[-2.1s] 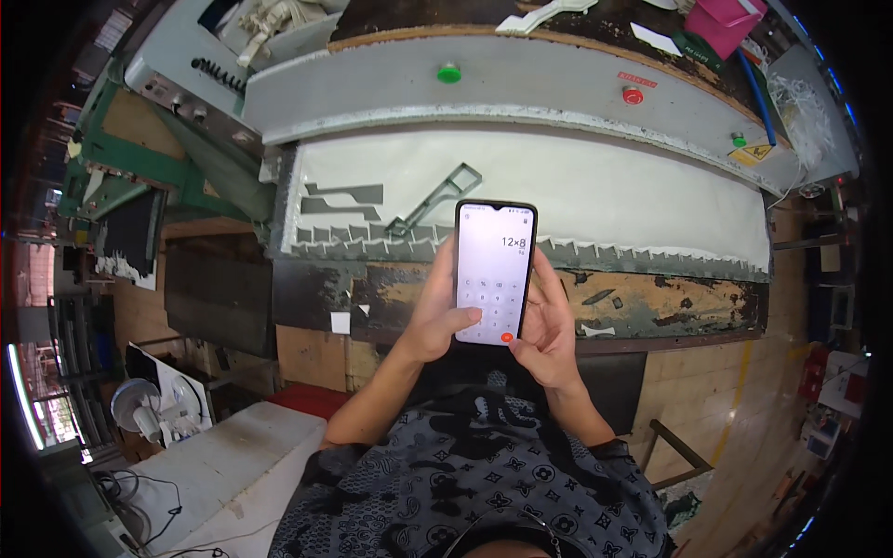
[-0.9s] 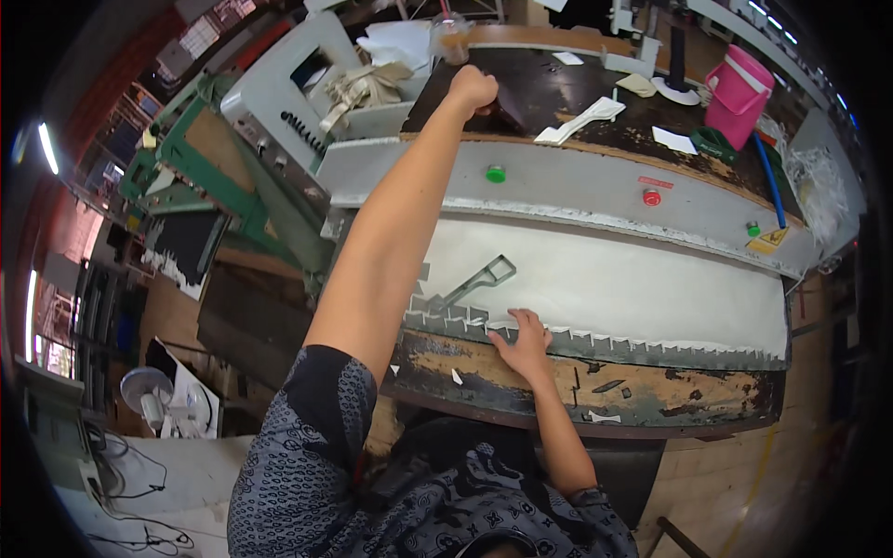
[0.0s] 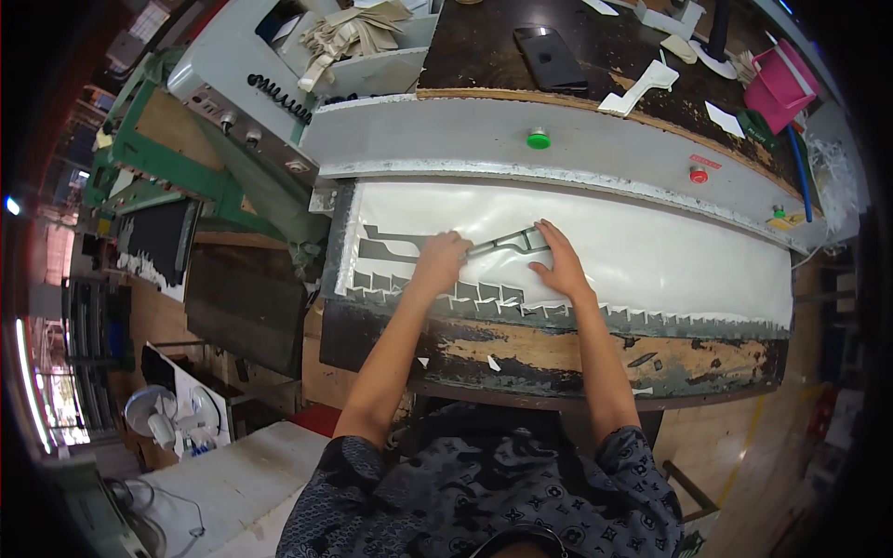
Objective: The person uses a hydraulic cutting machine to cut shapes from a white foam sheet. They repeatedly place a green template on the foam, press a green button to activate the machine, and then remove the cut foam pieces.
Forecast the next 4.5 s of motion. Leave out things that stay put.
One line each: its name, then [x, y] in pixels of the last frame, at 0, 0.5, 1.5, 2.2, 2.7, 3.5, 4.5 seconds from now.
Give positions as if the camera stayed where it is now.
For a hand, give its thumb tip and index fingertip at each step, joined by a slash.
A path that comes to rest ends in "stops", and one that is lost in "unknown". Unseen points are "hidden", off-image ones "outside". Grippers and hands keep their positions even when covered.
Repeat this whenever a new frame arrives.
green cutting template: [502, 244] [490, 261] [497, 268] [493, 272] [491, 272] [487, 269] [482, 260]
worn sliding cutting table: [551, 352] [551, 352] [551, 352] [551, 352] [551, 352] [551, 352] [531, 336]
left hand: [468, 260]/[468, 245] [501, 284]/[495, 271] [468, 287]/[449, 259] [465, 296]/[452, 272] [465, 294]/[451, 270] [463, 291]/[452, 270] [475, 386]/[471, 367]
right hand: [533, 264]/[539, 222] [489, 317]/[504, 287] [545, 299]/[552, 270] [556, 303]/[558, 285] [557, 303]/[559, 286] [557, 301]/[559, 284] [535, 300]/[543, 288]

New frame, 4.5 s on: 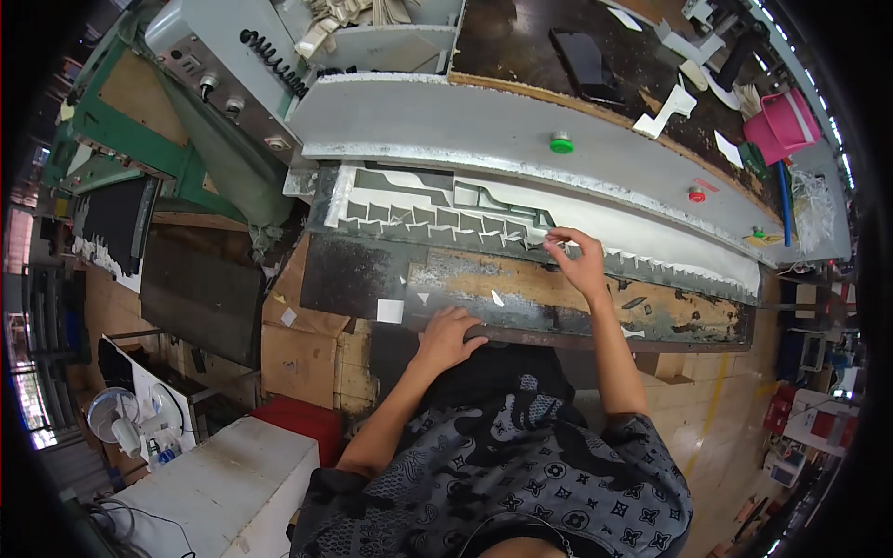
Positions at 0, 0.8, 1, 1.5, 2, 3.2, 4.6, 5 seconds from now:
green cutting template: [502, 204] [502, 204] [502, 204] [502, 204] [508, 202] [477, 280] [477, 302] [472, 288]
white foam sheet: [565, 220] [554, 237] [554, 237] [563, 226] [557, 203] stops
white cut foam piece: hidden hidden hidden hidden hidden [535, 226] [651, 274] [621, 256]
left hand: [484, 341]/[477, 322] [480, 329]/[473, 309] [475, 327]/[473, 306] [479, 330]/[474, 313] [520, 222]/[527, 208] [501, 317]/[518, 304] [456, 323]/[469, 307] [457, 303]/[433, 270]
right hand: [545, 245]/[551, 234] [522, 333]/[535, 320] [516, 334]/[534, 317] [522, 337]/[535, 327] [561, 238]/[560, 231] [529, 217]/[529, 212] [677, 254]/[674, 249] [617, 246]/[611, 238]

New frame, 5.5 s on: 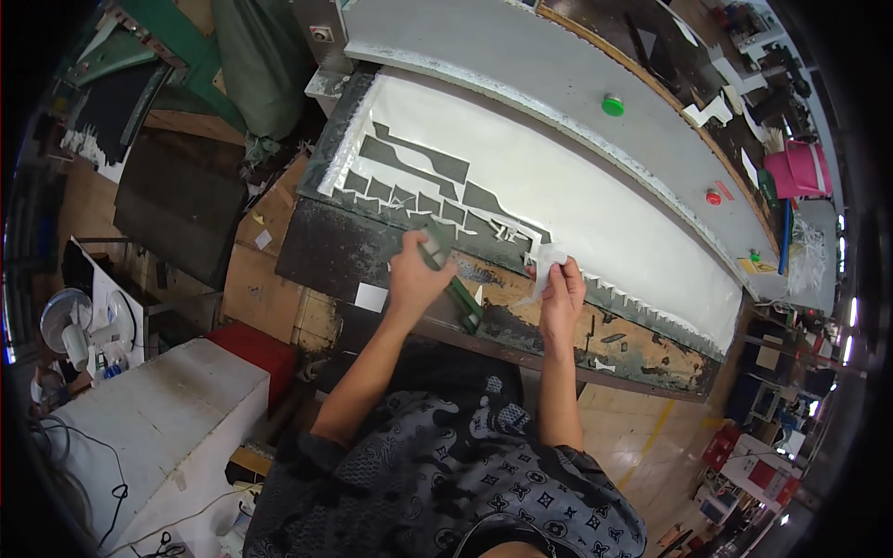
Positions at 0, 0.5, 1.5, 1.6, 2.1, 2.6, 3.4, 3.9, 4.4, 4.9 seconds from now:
green cutting template: [451, 278] [456, 254] [490, 253] [492, 252] [389, 246] [395, 255] [524, 183] [526, 183] [523, 198] [518, 188]
white cut foam piece: [546, 266] [559, 260] [507, 261] [511, 258] [566, 273] [738, 150] [743, 158] stops
left hand: [451, 259]/[425, 240] [461, 273]/[452, 226] [488, 269]/[499, 259] [489, 269]/[498, 262] [331, 236]/[349, 215] [355, 219]/[373, 219] [490, 187]/[473, 189] [475, 188]/[481, 151] [518, 204]/[508, 205] [490, 191]/[499, 167]
right hand: [553, 262]/[543, 251] [571, 246]/[552, 232] [519, 268]/[513, 250] [521, 269]/[514, 246] [627, 265]/[615, 256] [777, 133]/[773, 134] [538, 225]/[551, 196] [545, 223]/[553, 198] [497, 272]/[495, 249] [530, 237]/[541, 215]

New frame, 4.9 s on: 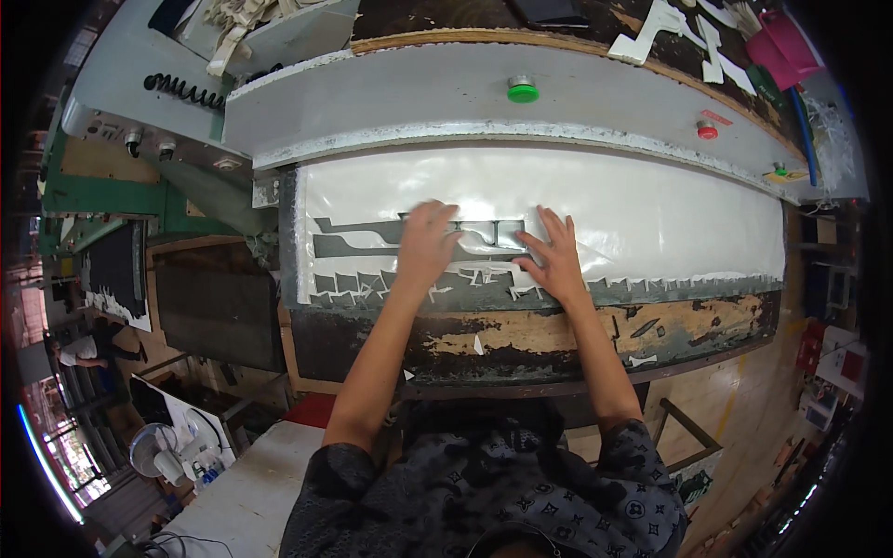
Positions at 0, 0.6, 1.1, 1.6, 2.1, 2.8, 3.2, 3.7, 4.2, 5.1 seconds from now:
white foam sheet: [551, 206] [551, 206] [551, 206] [551, 206] [551, 206] [565, 220] [563, 229] [545, 208] [545, 208] [549, 264]
worn sliding cutting table: [537, 335] [537, 335] [537, 335] [537, 335] [537, 335] [531, 334] [523, 320] [524, 332] stops
left hand: [454, 233]/[450, 206] [435, 241]/[417, 216] [430, 240]/[411, 216] [427, 241]/[409, 217] [433, 240]/[413, 215] [466, 357]/[459, 336] [459, 378]/[456, 358] [441, 289]/[420, 264] [441, 238]/[421, 215] [457, 385]/[451, 366]
right hand: [517, 259]/[518, 233] [531, 254]/[543, 249] [528, 260]/[540, 243] [528, 254]/[536, 247] [531, 252]/[541, 248] [531, 267]/[545, 247] [517, 291]/[528, 287] [537, 258]/[544, 236] [538, 255]/[545, 247] [525, 264]/[537, 250]

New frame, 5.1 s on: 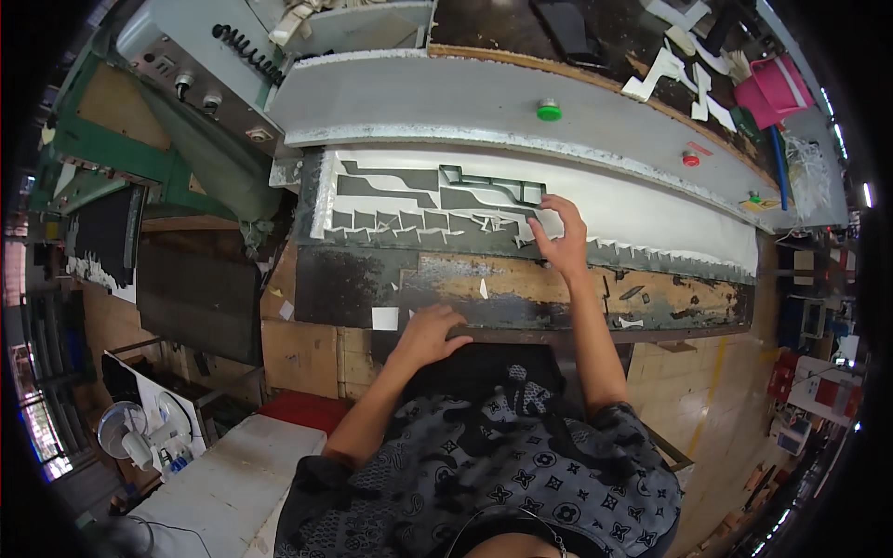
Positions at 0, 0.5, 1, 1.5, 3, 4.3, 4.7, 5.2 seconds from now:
green cutting template: [493, 187] [493, 187] hidden hidden [366, 275] [111, 417] [126, 421] hidden
white foam sheet: [558, 202] [571, 280] [571, 280] [577, 260] [482, 174] stops
worn sliding cutting table: [527, 289] [533, 278] [537, 277] [540, 271] [533, 272] stops
white cut foam piece: hidden hidden hidden hidden [402, 248] [142, 328] hidden hidden
left hand: [466, 338]/[460, 320] [467, 328]/[459, 309] [464, 325]/[454, 308] [461, 321]/[453, 302] [406, 298]/[391, 276] [118, 439]/[119, 426] [127, 410]/[136, 412] [181, 402]/[189, 396]
right hand: [533, 217]/[544, 205] [498, 177]/[517, 188] [506, 343]/[521, 327] [502, 332]/[524, 314] [401, 283]/[377, 245] [128, 336]/[132, 338] [130, 330]/[134, 327] [132, 345]/[134, 335]

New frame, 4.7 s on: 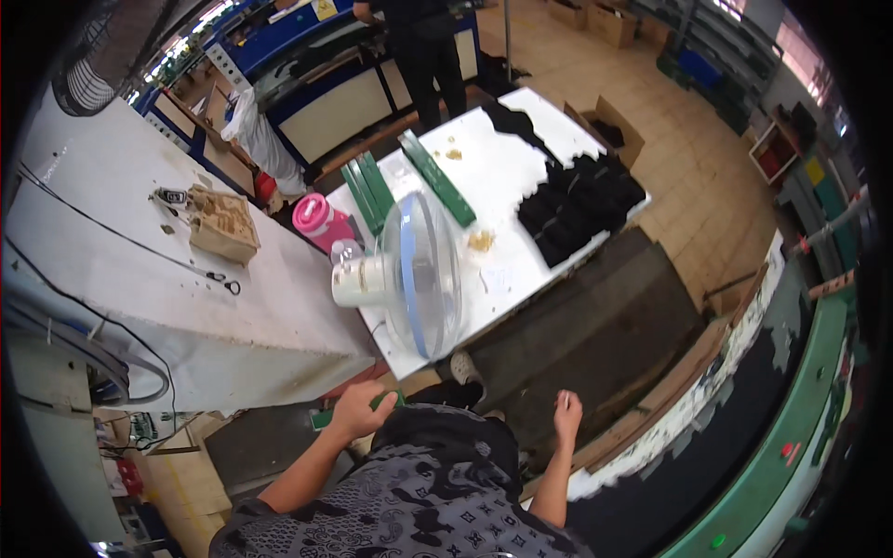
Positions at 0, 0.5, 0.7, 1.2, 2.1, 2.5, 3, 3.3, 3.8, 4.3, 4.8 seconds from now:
green cutting template: [357, 410] hidden hidden hidden [368, 538] outside outside outside outside outside outside
white cut foam piece: hidden hidden hidden hidden hidden hidden [312, 418] [245, 489] outside outside outside
left hand: [393, 395]/[385, 399] [405, 382]/[407, 392] [428, 394]/[433, 405] [475, 442]/[498, 447] [365, 546]/[375, 532] outside outside outside outside outside outside
right hand: [561, 391]/[560, 394] [573, 329]/[581, 340] [591, 307]/[601, 317] [575, 296]/[585, 301] [492, 363]/[500, 357] [448, 389]/[453, 380] [316, 430]/[314, 426] [245, 496]/[241, 495] outside unknown

